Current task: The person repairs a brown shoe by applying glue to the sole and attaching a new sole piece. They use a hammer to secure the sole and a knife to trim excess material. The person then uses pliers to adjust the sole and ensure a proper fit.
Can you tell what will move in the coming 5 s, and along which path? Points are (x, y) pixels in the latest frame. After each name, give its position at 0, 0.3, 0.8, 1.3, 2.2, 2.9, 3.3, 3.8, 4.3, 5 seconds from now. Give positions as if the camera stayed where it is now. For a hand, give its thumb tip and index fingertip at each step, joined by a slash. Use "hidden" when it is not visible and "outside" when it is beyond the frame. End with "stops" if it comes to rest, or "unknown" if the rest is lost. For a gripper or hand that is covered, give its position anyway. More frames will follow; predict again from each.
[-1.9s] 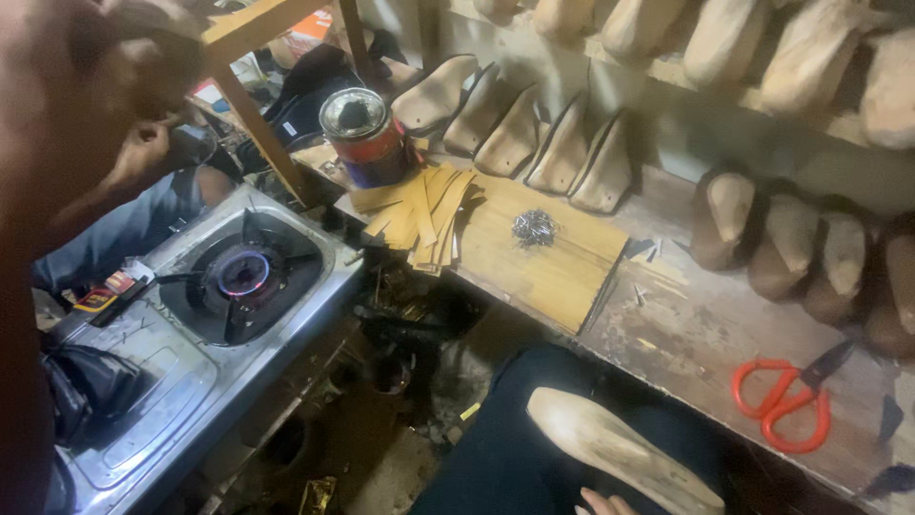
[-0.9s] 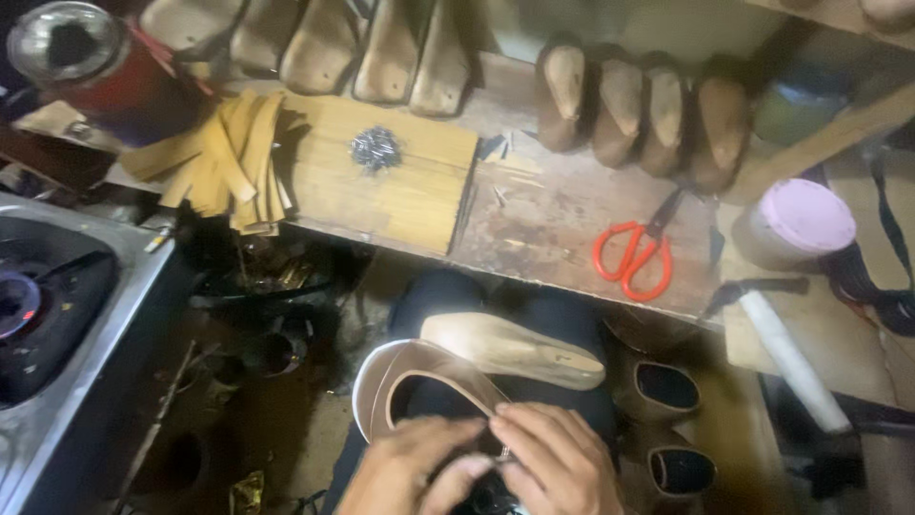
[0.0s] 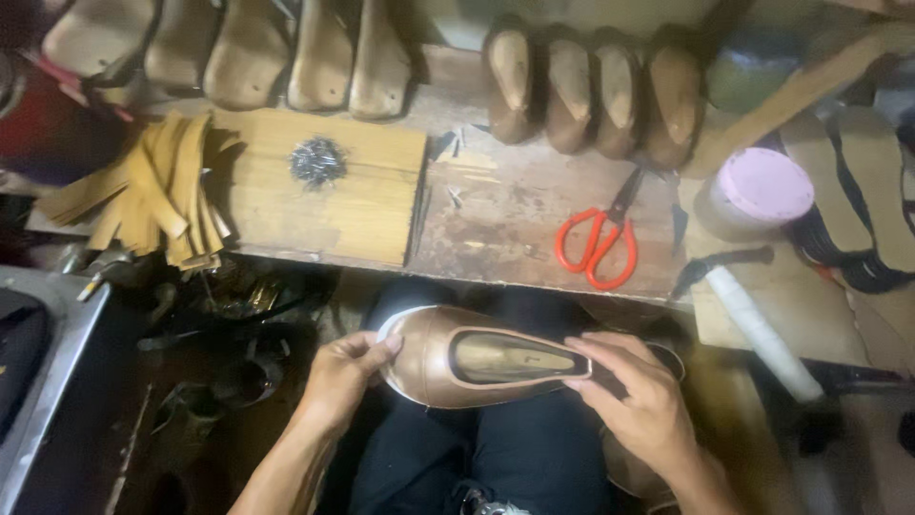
brown leather shoe upper: (465, 358) (465, 356) (461, 351) (463, 363) (467, 398) (454, 406) (454, 399) (453, 403) stops
wooden shoe last: (508, 358) (502, 358) (497, 362) (495, 389) (501, 433) (486, 435) (485, 434) (490, 445) (485, 440) (493, 432)
left hand: (396, 340)/(399, 347) (396, 336)/(390, 349) (390, 337)/(388, 346) (368, 369)/(368, 374) (371, 409)/(371, 412) (359, 408)/(361, 409) (358, 406)/(359, 409) (364, 409)/(365, 411) (354, 407)/(355, 415) (358, 414)/(355, 421)
right hand: (575, 382)/(577, 339) (570, 379)/(576, 343) (564, 379)/(571, 345) (577, 418)/(584, 366) (584, 474)/(589, 419) (563, 496)/(553, 438) (565, 483)/(559, 418) (577, 481)/(571, 432) (558, 494)/(553, 435) (569, 464)/(568, 415)

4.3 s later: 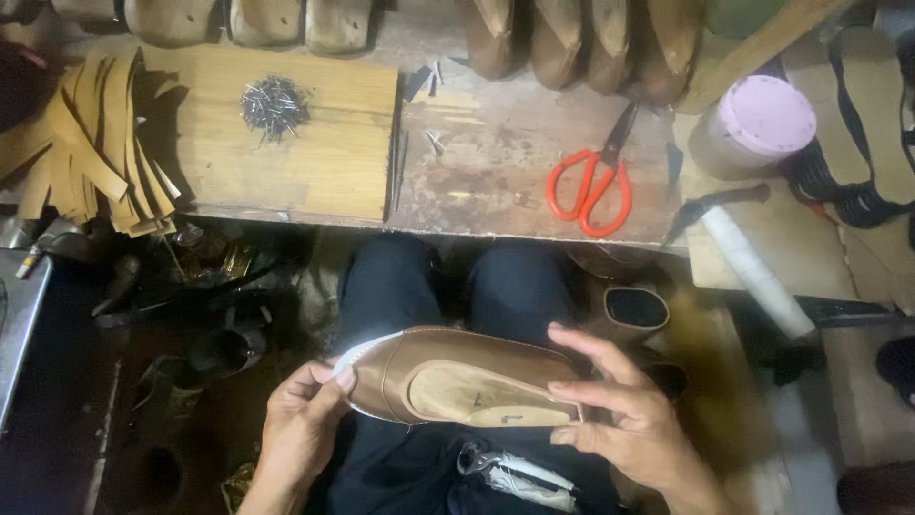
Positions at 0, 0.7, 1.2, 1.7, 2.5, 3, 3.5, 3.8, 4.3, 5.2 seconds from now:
brown leather shoe upper: (446, 365) (443, 368) (483, 342) (489, 380) (447, 383) (448, 388) (540, 457) (564, 473) (465, 436) (534, 400)
wooden shoe last: (479, 395) (483, 386) (522, 331) (504, 343) (443, 383) (445, 391) (463, 401) (474, 407) (472, 400) hidden
white-handled pliers: (512, 473) (512, 473) (512, 473) (512, 473) (499, 471) (556, 461) (616, 497) outside (659, 502) (595, 430)
left hand: (343, 373)/(344, 381) (347, 379)/(344, 387) (401, 369)/(408, 372) (446, 448)/(427, 361) (438, 348)/(435, 320) (446, 361)/(440, 326) (544, 479)/(546, 423) (563, 499)/(574, 440) (565, 502)/(583, 439) (530, 426)/(546, 360)
right hand: (559, 445)/(551, 389) (566, 414)/(565, 367) (450, 428)/(456, 394) (494, 424)/(505, 385) (518, 481)/(516, 441) (573, 465)/(558, 428) outside/(581, 505) outside outside (574, 446)/(578, 428)

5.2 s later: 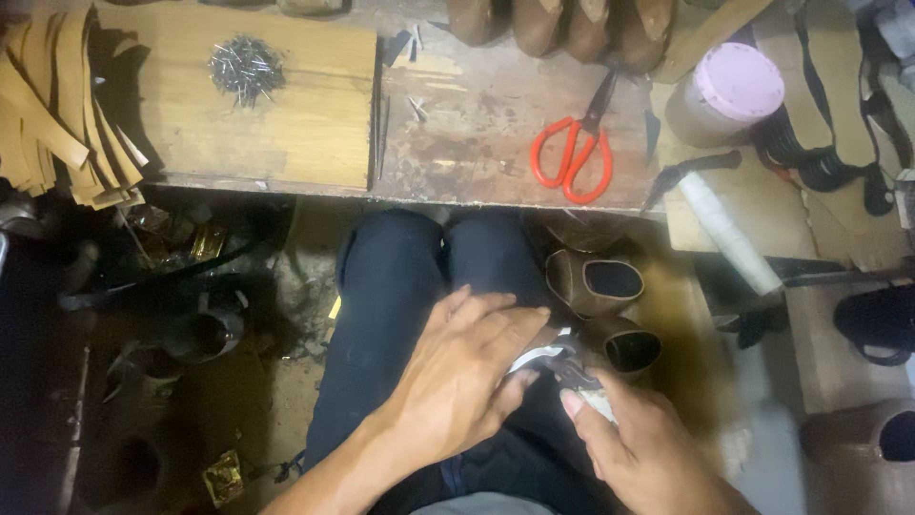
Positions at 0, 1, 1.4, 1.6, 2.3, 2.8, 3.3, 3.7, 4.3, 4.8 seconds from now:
brown leather shoe upper: (526, 358) (512, 323) (489, 353) (478, 355) (471, 345) (455, 330) (429, 306) (471, 314) (386, 302) (405, 340)
wooden shoe last: hidden hidden (488, 358) (474, 358) (469, 362) (453, 347) (429, 306) (497, 297) (391, 301) (406, 365)
white-handled pliers: (583, 386) (574, 355) (615, 400) (608, 418) (556, 384) (495, 340) (553, 475) stops
left hand: (525, 380)/(540, 316) (504, 330)/(527, 291) (504, 315)/(519, 295) (493, 304)/(495, 292) (458, 332)/(487, 270) (444, 307)/(466, 249) (395, 270)/(394, 207) (367, 286)/(406, 249) (337, 294)/(359, 262) (350, 331)/(376, 293)
right hand: (564, 401)/(567, 385) (544, 363)/(552, 367) (540, 373)/(554, 381) (523, 366)/(539, 376) (488, 334)/(498, 333) (492, 347)/(502, 338) (560, 355)/(553, 335) (531, 379)/(544, 328) (444, 399)/(453, 389) (594, 450)/(579, 448)

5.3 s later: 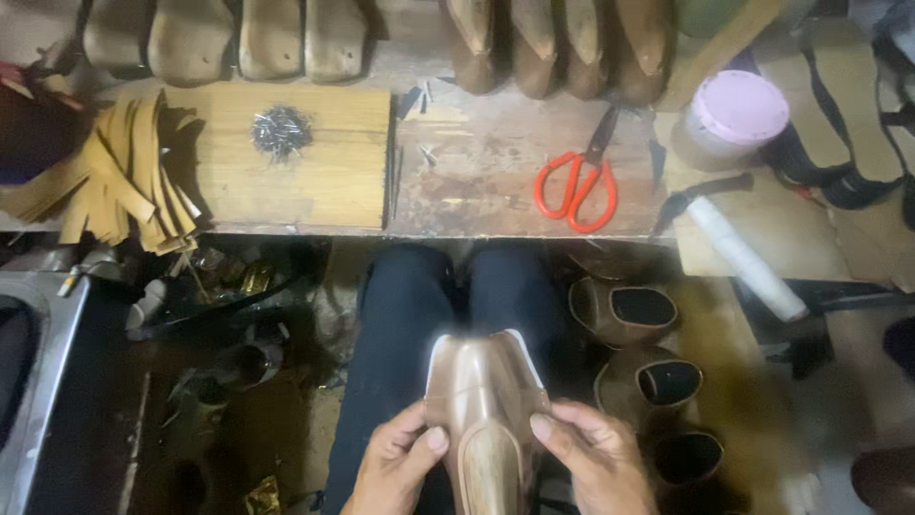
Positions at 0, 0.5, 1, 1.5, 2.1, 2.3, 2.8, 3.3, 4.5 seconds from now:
brown leather shoe upper: (483, 415) (477, 437) (485, 448) (488, 317) (468, 329) (464, 332) (448, 335) (462, 319) (464, 319)
wooden shoe last: (489, 465) (478, 489) (490, 501) (503, 314) (475, 329) (469, 333) (446, 340) (453, 323) (459, 323)
white-handled pliers: (477, 476) (477, 476) (477, 476) (477, 476) (554, 410) (547, 372) (471, 368) (462, 311) (510, 259)
left hand: (441, 432)/(458, 397) (423, 435)/(426, 442) (426, 456)/(518, 436) (501, 374)/(486, 318) (505, 362)/(500, 323) (503, 363)/(495, 332) (494, 364)/(491, 341) (498, 336)/(498, 316) (504, 335)/(498, 309)
right hand: (539, 426)/(536, 407) (547, 440)/(545, 431) (546, 439)/(526, 437) (564, 505)/(561, 468) (583, 465)/(584, 417) (583, 420)/(589, 398) (555, 346)/(552, 350) (534, 343)/(540, 337) (548, 340)/(550, 347)

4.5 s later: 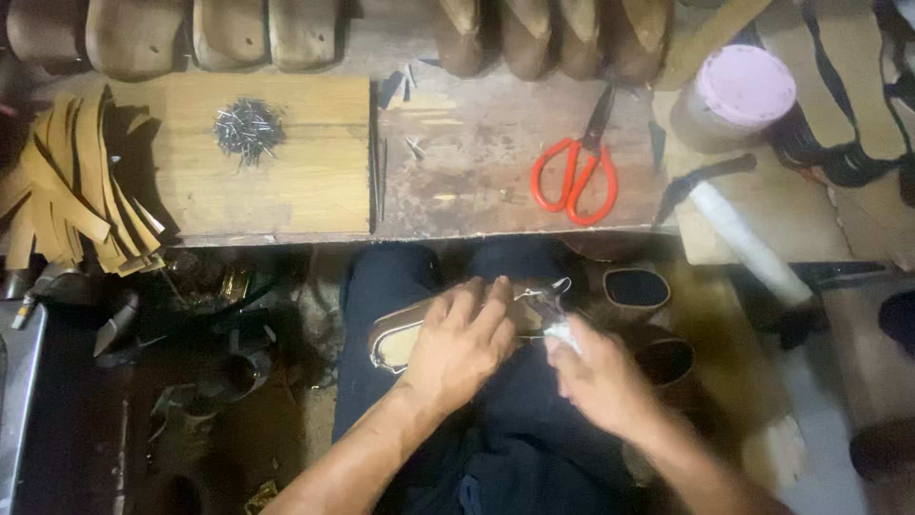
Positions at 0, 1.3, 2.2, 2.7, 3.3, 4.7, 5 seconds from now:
brown leather shoe upper: (465, 326) (469, 327) (456, 349) (476, 328) (485, 355) (466, 329) (457, 332)
wooden shoe last: (460, 332) (465, 333) (424, 338) (469, 297) (467, 321) (450, 299) (445, 302)
white-handled pliers: (558, 329) (604, 350) (600, 379) (473, 426) (478, 442) (453, 390) (472, 408)
left hand: (509, 342)/(501, 314) (510, 357)/(500, 335) (558, 327)/(556, 285) (408, 389)/(397, 344) (417, 429)/(420, 387) (397, 387)/(408, 325) (393, 406)/(400, 331)
right hand: (553, 343)/(555, 348) (567, 340)/(553, 358) (583, 381)/(567, 378) (472, 432)/(460, 418) (481, 467)/(469, 419) (450, 410)/(463, 405) (474, 425)/(470, 424)

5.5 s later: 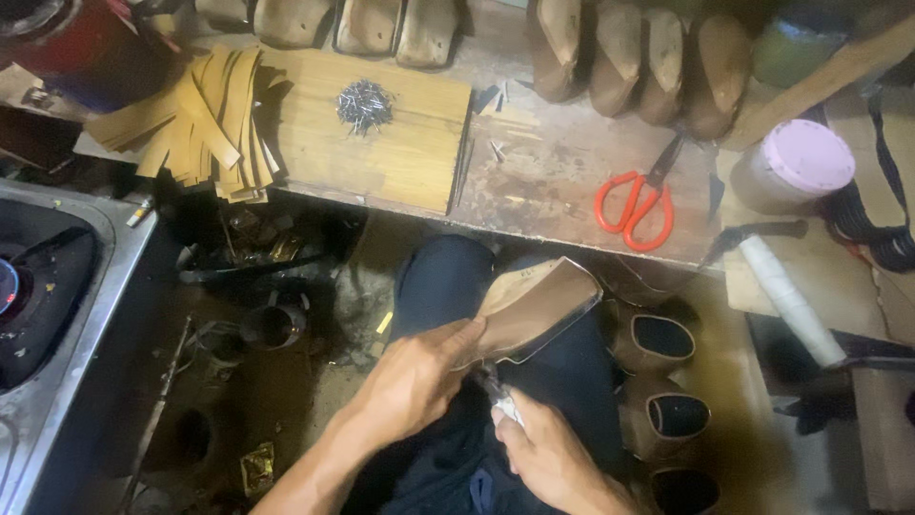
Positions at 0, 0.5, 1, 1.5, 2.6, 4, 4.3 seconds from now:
brown leather shoe upper: (529, 315) (448, 405) (474, 372) (521, 360) (541, 378) (542, 383) (543, 385)
wooden shoe last: (515, 289) (440, 409) (474, 372) (520, 372) (546, 380) (551, 378) (546, 395)
white-handled pliers: (500, 401) (552, 315) (426, 120) (589, 332) (605, 367) (604, 341) (614, 345)
left hand: (449, 379)/(482, 317) (407, 378)/(429, 312) (478, 360)/(463, 296) (538, 331)/(527, 279) (559, 323)/(556, 291) (566, 322)/(569, 295) (568, 335)/(563, 301)
right hand: (501, 418)/(497, 419) (557, 330)/(542, 300) (449, 143)/(444, 134) (588, 343)/(576, 320) (600, 379)/(589, 360) (627, 369)/(606, 320) (627, 369)/(605, 321)

